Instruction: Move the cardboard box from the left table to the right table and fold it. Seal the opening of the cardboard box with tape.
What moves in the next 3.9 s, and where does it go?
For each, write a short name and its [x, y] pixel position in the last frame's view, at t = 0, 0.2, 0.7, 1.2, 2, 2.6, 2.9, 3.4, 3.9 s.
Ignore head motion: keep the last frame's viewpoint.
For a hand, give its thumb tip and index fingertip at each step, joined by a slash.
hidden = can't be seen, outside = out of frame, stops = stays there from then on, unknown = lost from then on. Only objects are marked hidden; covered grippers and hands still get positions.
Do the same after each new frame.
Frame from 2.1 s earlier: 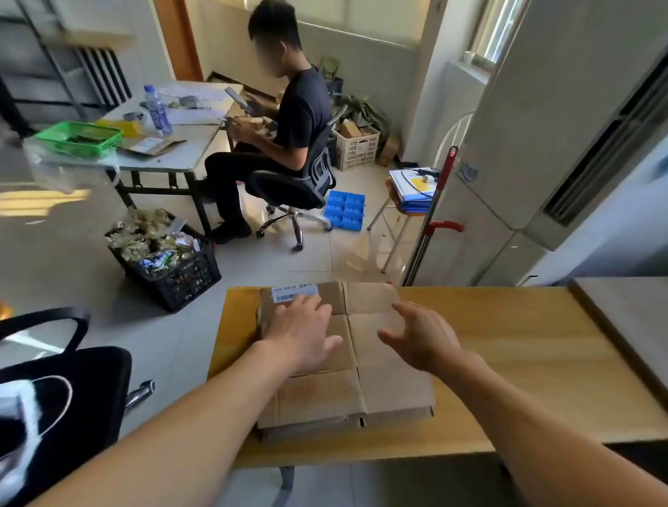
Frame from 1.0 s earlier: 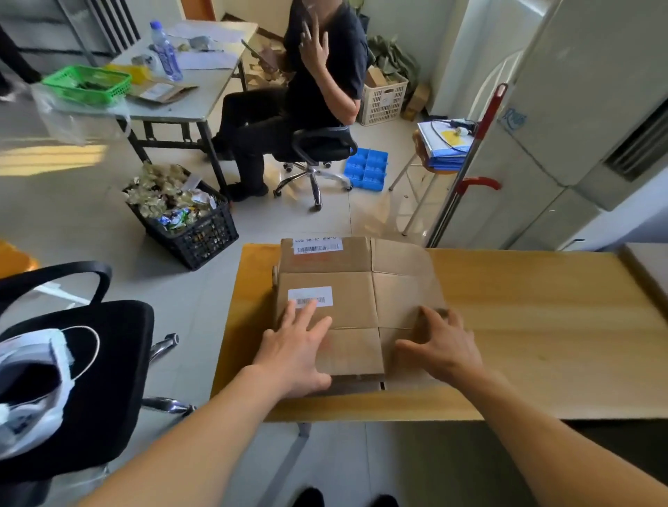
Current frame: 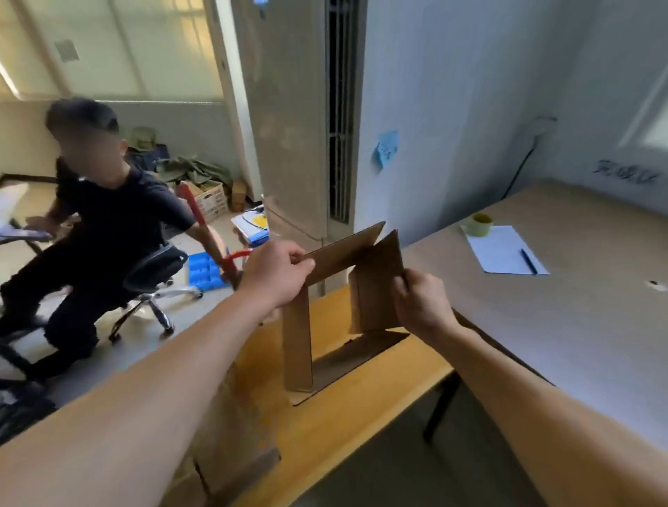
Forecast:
small cardboard box: [344, 308] [470, 279] [643, 290] [640, 286] [634, 287] [628, 300] [631, 301] stops
left hand: [312, 257]/[307, 256] [451, 262]/[410, 230] [579, 271]/[578, 262] [647, 279]/[630, 274] [614, 286]/[599, 233] [638, 292]/[625, 274] stops
right hand: [396, 274]/[393, 296] [522, 259]/[518, 278] outside outside outside [660, 309]/outside outside outside outside

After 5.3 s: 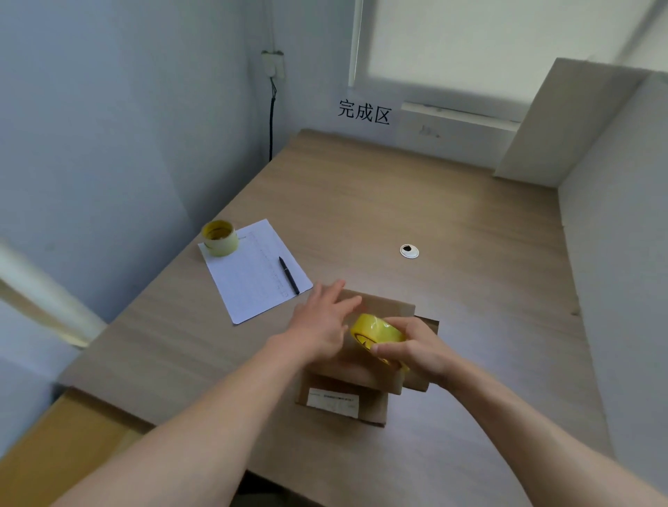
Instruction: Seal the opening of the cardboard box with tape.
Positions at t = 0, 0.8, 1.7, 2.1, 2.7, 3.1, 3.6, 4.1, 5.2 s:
small cardboard box: [360, 358] [364, 370] [367, 371] [367, 371] [367, 371] [367, 371] [367, 371] [367, 371] [372, 362]
yellow tape roll: [378, 339] [390, 343] [390, 340] [386, 338] [369, 323] [382, 311] [371, 308] [367, 313] [443, 341]
left hand: [344, 319]/[358, 293] [352, 313]/[359, 300] [368, 308]/[370, 313] [367, 308]/[363, 315] [341, 301]/[336, 304] [331, 295]/[333, 303] [316, 307]/[320, 311] [323, 312]/[322, 322] [341, 306]/[345, 292]
right hand: [371, 349]/[368, 343] [383, 343]/[378, 338] [378, 340]/[378, 338] [377, 345]/[373, 324] [375, 340]/[384, 328] [390, 322]/[395, 306] [384, 326]/[388, 317] [377, 327]/[376, 303] [440, 323]/[456, 337]

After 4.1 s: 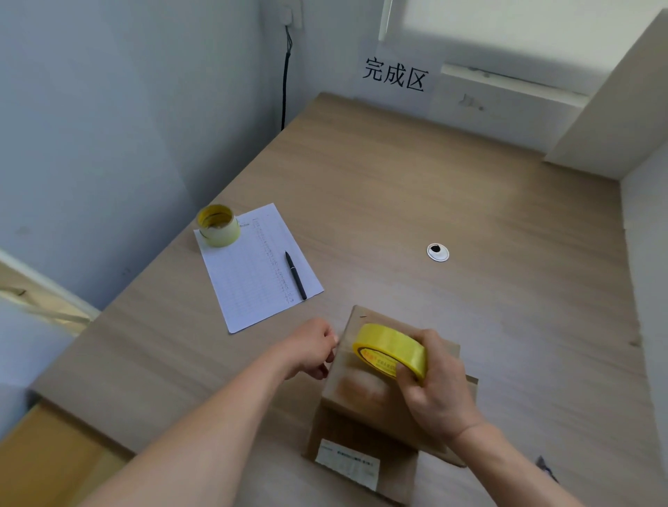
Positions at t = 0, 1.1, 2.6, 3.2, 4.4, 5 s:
small cardboard box: [386, 399] [389, 398] [393, 377] stops
yellow tape roll: [390, 353] [491, 408] [397, 472] [397, 477] [394, 481] [394, 483]
green utility knife: [546, 467] [546, 467] [546, 467] [546, 467] outside [468, 486]
left hand: [334, 333]/[332, 346] [356, 329]/[361, 309] [398, 403]/[407, 372] [395, 462]/[381, 418] [395, 429]/[399, 439] [395, 421]/[396, 440]
right hand: [400, 369]/[402, 341] [487, 380]/[504, 396] [414, 409]/[437, 379] [413, 399]/[441, 386] [499, 500]/[483, 463] [462, 470]/[442, 439]

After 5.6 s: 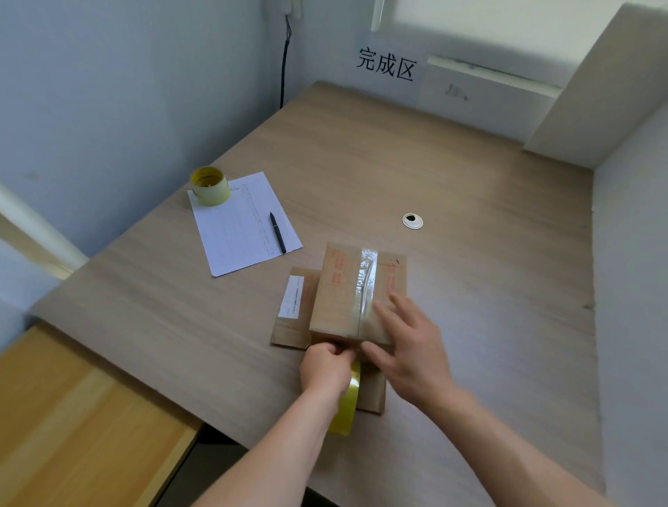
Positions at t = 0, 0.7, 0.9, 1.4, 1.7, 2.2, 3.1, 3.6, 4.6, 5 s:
yellow tape roll: [345, 397] [330, 407] [335, 387] [344, 414] [272, 448] [235, 453] [357, 424] [420, 348] [417, 347] [409, 341]
green utility knife: [432, 399] [464, 422] [472, 428] stops
left hand: [351, 347]/[350, 360] [342, 357]/[346, 365] [339, 346]/[349, 347] [347, 358]/[363, 359] [281, 376]/[298, 371] [225, 384]/[223, 373] [306, 344]/[311, 363] [311, 324]/[314, 336] [311, 312]/[315, 320] [309, 312]/[313, 319]
right hand: [367, 344]/[376, 305] [367, 350]/[367, 304] [377, 347]/[378, 315] [341, 367]/[344, 359] [292, 370]/[282, 377] [235, 359]/[231, 373] [342, 427]/[355, 357] [403, 344]/[412, 308] [414, 342]/[404, 301] [411, 338]/[401, 319]

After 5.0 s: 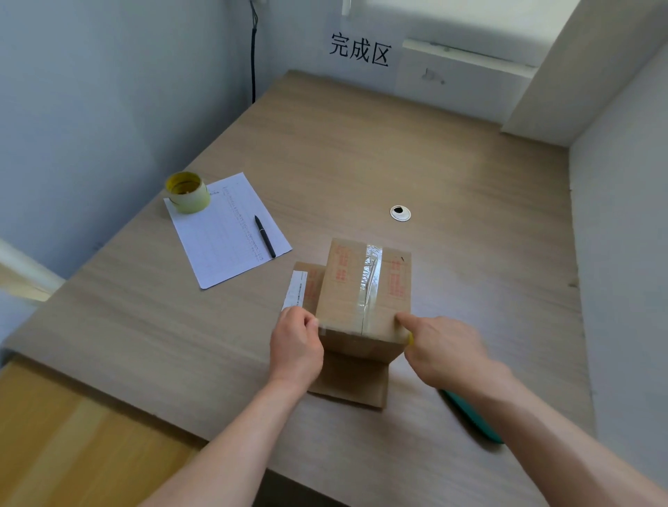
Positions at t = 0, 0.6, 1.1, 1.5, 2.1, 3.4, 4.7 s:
small cardboard box: [363, 305] [365, 303] [369, 303] [371, 299] [366, 292] stops
yellow tape roll: [410, 340] [440, 344] [413, 338] [431, 346] [446, 307] [453, 315] [419, 330]
green utility knife: [473, 416] [473, 416] [473, 416] [473, 416] [473, 416] [438, 378] [473, 411]
left hand: [307, 320]/[313, 328] [365, 319]/[367, 285] [372, 344]/[365, 288] [384, 347]/[423, 290] [431, 334]/[440, 306] [431, 331]/[433, 316] [420, 347]/[408, 315]
right hand: [413, 336]/[400, 318] [400, 337]/[404, 318] [395, 351]/[402, 319] [421, 362]/[416, 319] [427, 317]/[439, 314] [432, 393]/[432, 369] [418, 328]/[407, 327]

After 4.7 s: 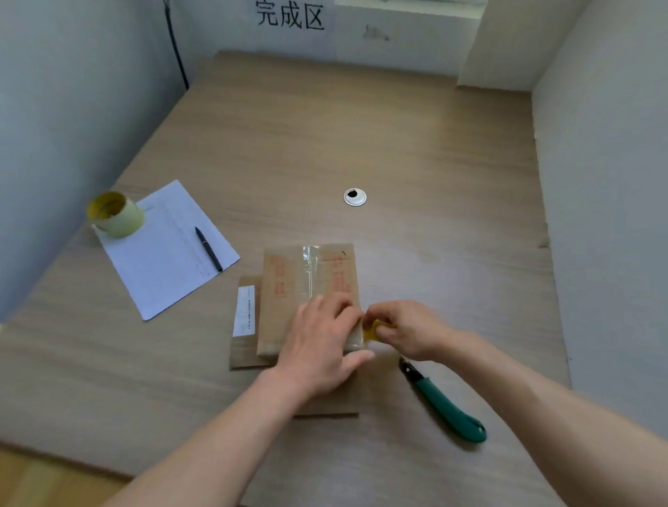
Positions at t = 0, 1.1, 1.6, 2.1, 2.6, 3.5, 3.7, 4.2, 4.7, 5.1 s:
small cardboard box: [308, 308] [318, 287] [313, 273] [327, 268] stops
yellow tape roll: [376, 330] [431, 283] [415, 276] [385, 290] [358, 342] [372, 351] [364, 333] [383, 302] [381, 304] [381, 312]
left hand: [371, 355]/[359, 319] [324, 343]/[369, 311] [277, 286]/[309, 276] [288, 298]/[333, 274] [343, 348]/[347, 334] [267, 333]/[263, 345] [264, 311]/[261, 320] [263, 298]/[263, 307] [266, 295]/[264, 302] [268, 288]/[272, 281]
right hand: [375, 329]/[363, 329] [429, 286]/[429, 292] [415, 282]/[412, 286] [383, 297]/[381, 301] [343, 344]/[337, 344] [348, 362]/[349, 329] [352, 339]/[343, 313] [370, 294]/[364, 277] [369, 297]/[368, 268] [368, 298]/[366, 272]

